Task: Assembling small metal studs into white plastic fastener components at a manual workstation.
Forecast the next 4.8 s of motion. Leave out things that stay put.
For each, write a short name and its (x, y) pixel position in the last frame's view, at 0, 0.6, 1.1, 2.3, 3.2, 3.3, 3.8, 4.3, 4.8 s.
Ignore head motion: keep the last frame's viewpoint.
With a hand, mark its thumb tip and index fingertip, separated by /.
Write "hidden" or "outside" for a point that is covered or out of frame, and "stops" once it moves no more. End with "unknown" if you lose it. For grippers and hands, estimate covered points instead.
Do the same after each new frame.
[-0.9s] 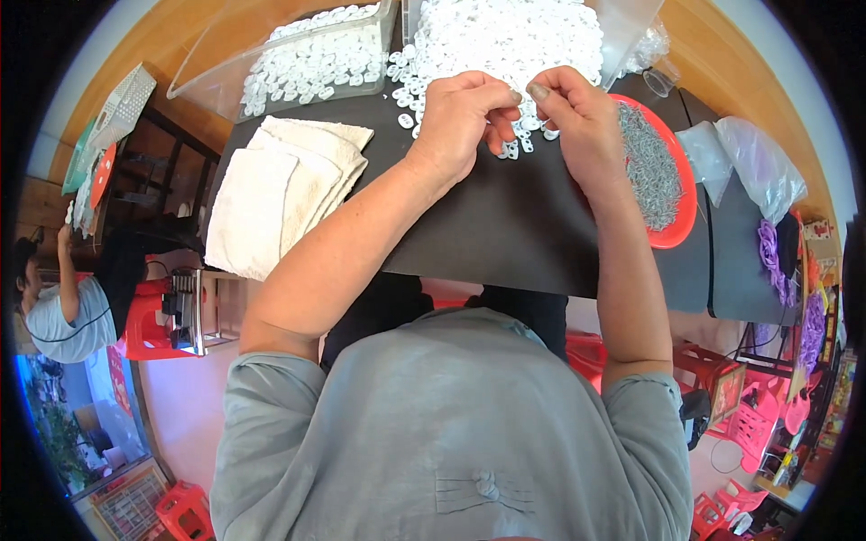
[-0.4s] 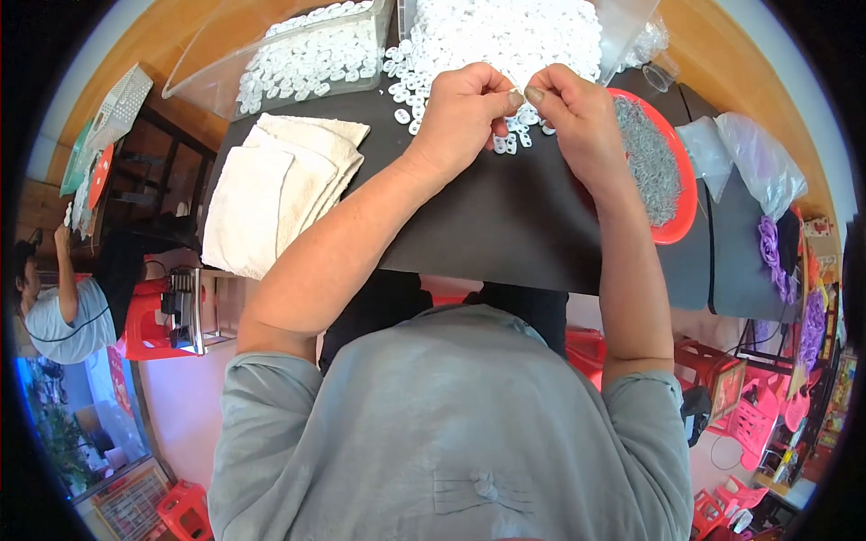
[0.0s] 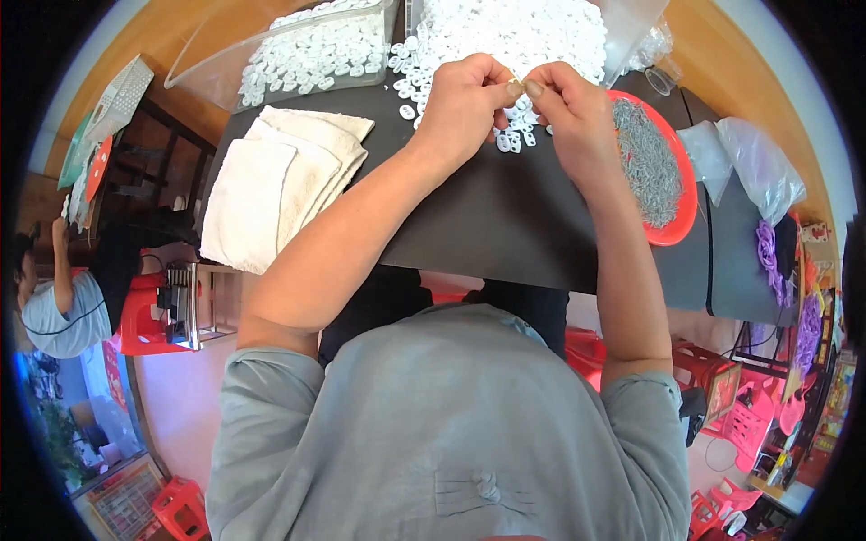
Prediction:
left hand: (522, 87)/(511, 96) (520, 90)/(508, 101) (508, 86)/(502, 96) (508, 98)/(500, 105) (508, 72)/(517, 96) (507, 72)/(519, 94) (516, 86)/(512, 95) (517, 91)/(510, 99) (513, 95)/(509, 100)
right hand: (532, 84)/(531, 89) (533, 87)/(535, 85) (525, 84)/(524, 80) (522, 96)/(526, 97) (545, 84)/(539, 74) (545, 83)/(539, 73) (536, 83)/(534, 77) (533, 91)/(532, 84) (523, 92)/(524, 91)

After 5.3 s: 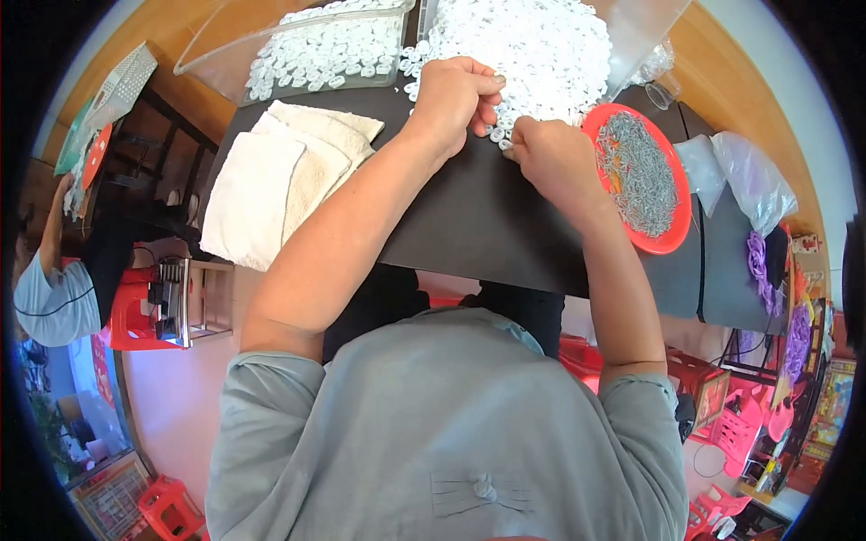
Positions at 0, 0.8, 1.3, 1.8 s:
white oval plastic fastener: hidden (487, 148) (487, 157) (549, 93)
left hand: (502, 81)/(499, 90) (503, 81)/(501, 89) (496, 76)/(492, 84) (521, 85)/(515, 91)
right hand: (516, 146)/(525, 144) (500, 147)/(499, 136) (499, 154)/(504, 145) (553, 87)/(546, 94)

